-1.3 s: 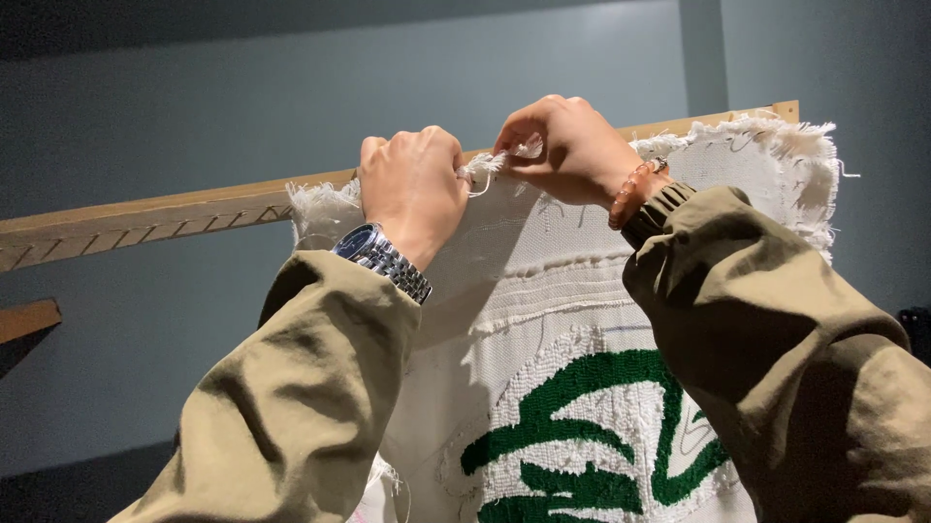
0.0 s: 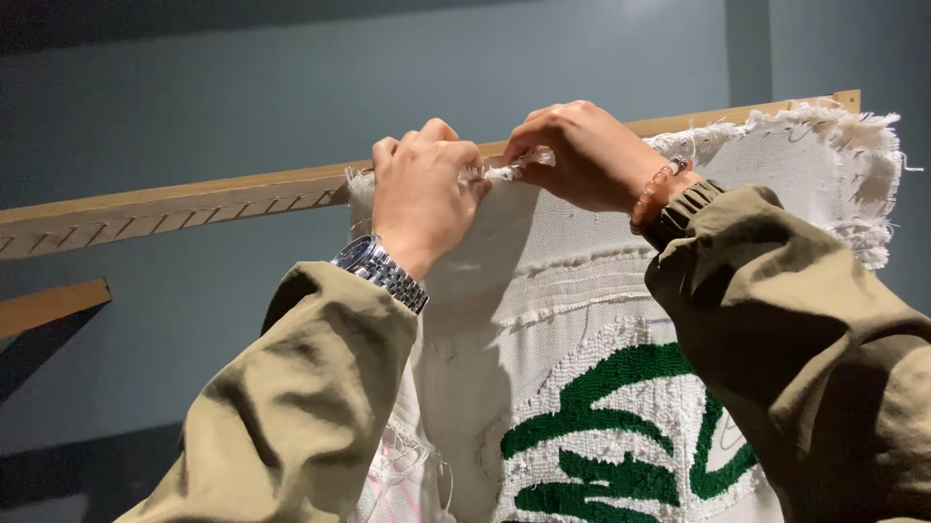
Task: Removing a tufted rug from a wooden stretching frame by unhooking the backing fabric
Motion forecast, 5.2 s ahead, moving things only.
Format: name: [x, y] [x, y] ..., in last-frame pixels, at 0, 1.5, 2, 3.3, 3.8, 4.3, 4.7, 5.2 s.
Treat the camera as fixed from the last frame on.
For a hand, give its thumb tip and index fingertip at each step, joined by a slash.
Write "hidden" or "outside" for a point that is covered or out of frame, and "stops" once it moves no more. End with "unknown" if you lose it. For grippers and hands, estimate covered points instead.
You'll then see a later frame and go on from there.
white backing cloth with colorful tufted designs: [582, 375] [574, 370] [570, 367] [565, 362] [553, 368] [533, 381] [530, 384] [517, 395]
left hand: [483, 186]/[474, 177] [462, 159]/[466, 157] [446, 208]/[436, 169] [440, 170]/[430, 168] [400, 217]/[350, 156] [403, 245]/[348, 227] [352, 240]/[347, 228] [369, 259]/[369, 252]
right hand: [522, 167]/[526, 173] [499, 154]/[498, 148] [473, 188]/[466, 162] [476, 129]/[487, 137] [437, 183]/[434, 172] [408, 176]/[410, 180] [415, 172]/[421, 174] [394, 304]/[397, 285]

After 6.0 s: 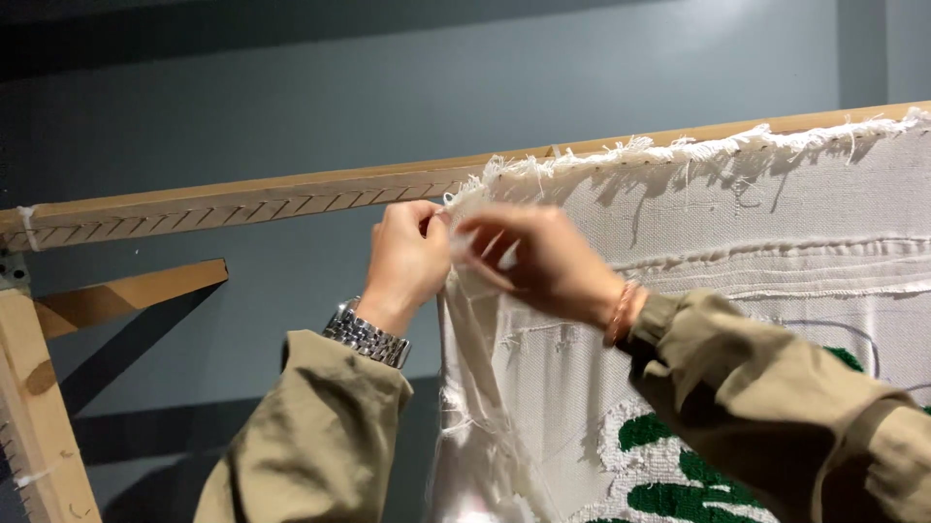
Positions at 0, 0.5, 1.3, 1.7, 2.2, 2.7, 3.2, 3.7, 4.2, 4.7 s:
white backing cloth with colorful tufted designs: [640, 392] [646, 382] [644, 373] [640, 372] [636, 371] [634, 377] [633, 378] [631, 375] [617, 379] [620, 384]
left hand: [437, 220]/[455, 220] [468, 209]/[456, 212] [448, 186]/[447, 184] [454, 185]/[449, 182] [445, 188]/[441, 199] [451, 193]/[445, 195] [451, 186]/[447, 182] [448, 189]/[439, 195] [451, 186]/[442, 194] [462, 246]/[440, 216]
right hand: [468, 262]/[454, 240] [546, 169]/[548, 175] [554, 153]/[543, 155] [548, 153]/[544, 152] [534, 158]/[517, 155] [499, 180]/[510, 170] [502, 162]/[507, 158] [503, 169]/[508, 165] [482, 178]/[475, 166] [490, 177]/[469, 175]

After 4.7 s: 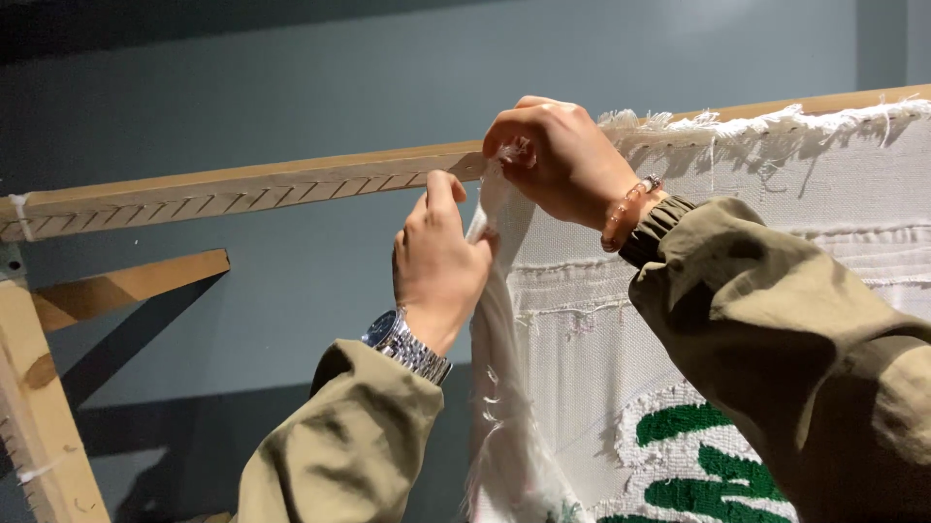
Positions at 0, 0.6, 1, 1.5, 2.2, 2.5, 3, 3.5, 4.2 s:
white backing cloth with colorful tufted designs: [652, 381] [676, 385] [668, 421] [633, 467] outside outside outside outside outside
left hand: [479, 234]/[456, 202] [499, 373]/[470, 333] [467, 409]/[464, 386] [446, 450]/[413, 414] outside/[372, 489] outside/[333, 517] outside outside outside
right hand: [510, 160]/[487, 159] [506, 318]/[507, 273] [498, 464]/[484, 445] outside/[395, 487] outside/[424, 482] outside/[464, 514] outside outside outside

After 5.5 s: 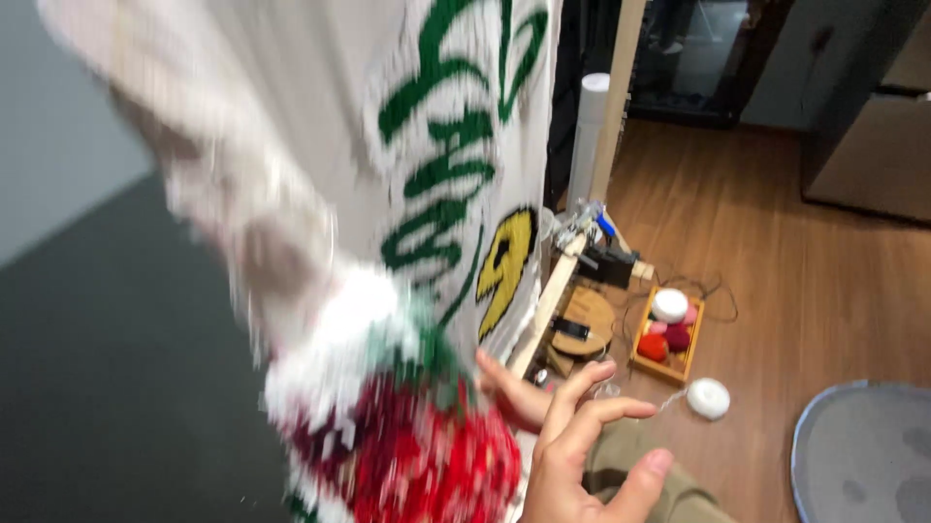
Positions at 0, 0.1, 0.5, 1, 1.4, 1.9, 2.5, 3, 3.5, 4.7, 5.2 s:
white backing cloth with colorful tufted designs: [386, 254] [378, 223] [397, 215] [398, 138] [399, 109] outside [225, 72] outside outside outside outside
left hand: [651, 452]/[645, 409] [639, 334]/[617, 305] [509, 363]/[469, 350] [404, 351]/[359, 352] [406, 436]/[381, 430] unknown
right hand: [484, 421]/[460, 419] [502, 416]/[479, 414] [468, 445]/[446, 440] [330, 317]/[346, 262] [337, 369]/[342, 388] outside outside outside outside outside outside

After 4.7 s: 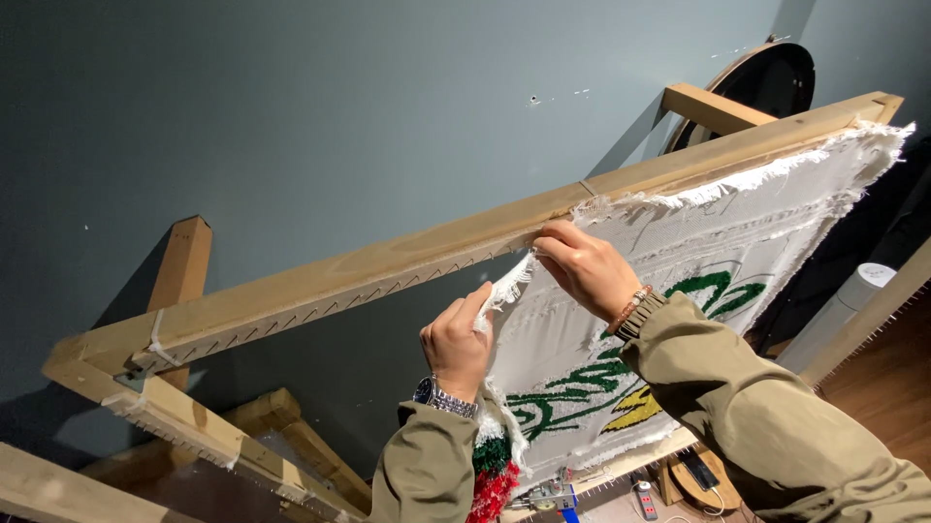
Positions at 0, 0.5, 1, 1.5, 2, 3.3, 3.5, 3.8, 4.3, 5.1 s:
white backing cloth with colorful tufted designs: [599, 356] [594, 352] [589, 354] [595, 358] [600, 360] [590, 359] [589, 358] [592, 359] [585, 362] [576, 368]
left hand: [487, 304]/[491, 289] [481, 306]/[483, 290] [468, 304]/[477, 281] [522, 300]/[504, 285] [496, 294]/[503, 268] [482, 281]/[490, 277] [485, 278]/[484, 279] [484, 273]/[476, 284] [481, 267]/[466, 286] [469, 278]/[474, 267]
right hand: [546, 257]/[536, 248] [547, 255]/[537, 248] [543, 250]/[541, 242] [544, 245]/[538, 238] [544, 244]/[534, 235] [531, 257]/[529, 252] [531, 257]/[533, 249] [528, 250]/[538, 245] [511, 262]/[512, 256] [508, 257]/[506, 258]

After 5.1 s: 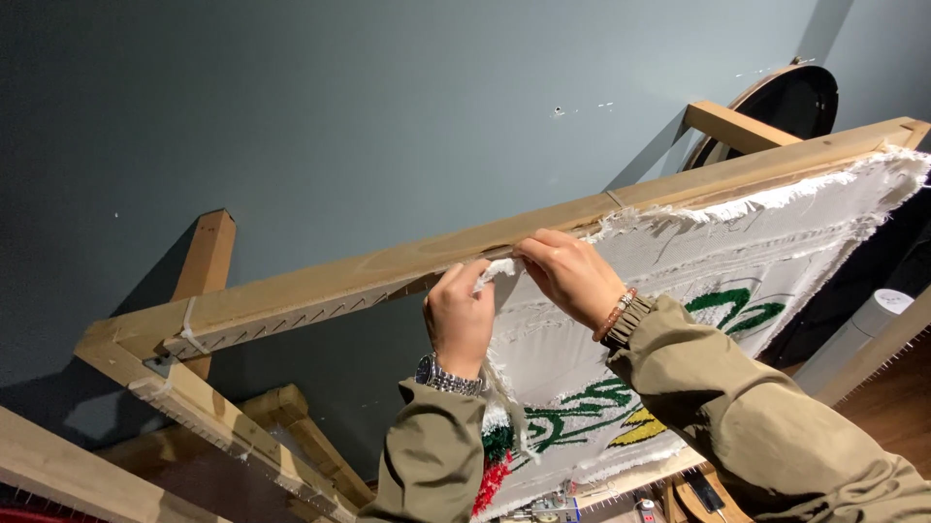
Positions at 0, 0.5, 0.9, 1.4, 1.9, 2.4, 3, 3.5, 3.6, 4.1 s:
white backing cloth with colorful tufted designs: [589, 375] [585, 371] [580, 366] [635, 344] [590, 366] [586, 365] [604, 368] [591, 371] stops
left hand: [486, 280]/[491, 269] [488, 274]/[479, 278] [489, 277]/[480, 280] [482, 303]/[488, 283] [480, 281]/[482, 271] [478, 279]/[471, 278] [481, 281]/[476, 280] [524, 303]/[491, 312] [530, 301]/[494, 312] [546, 342]/[541, 349]
right hand: [526, 261]/[524, 262] [510, 273]/[511, 257] [509, 270]/[505, 257] [512, 256]/[516, 255] [520, 265]/[517, 255] [503, 260]/[505, 253] [500, 272]/[494, 268] [498, 274]/[495, 272] [497, 274]/[495, 272] [494, 281]/[495, 276]

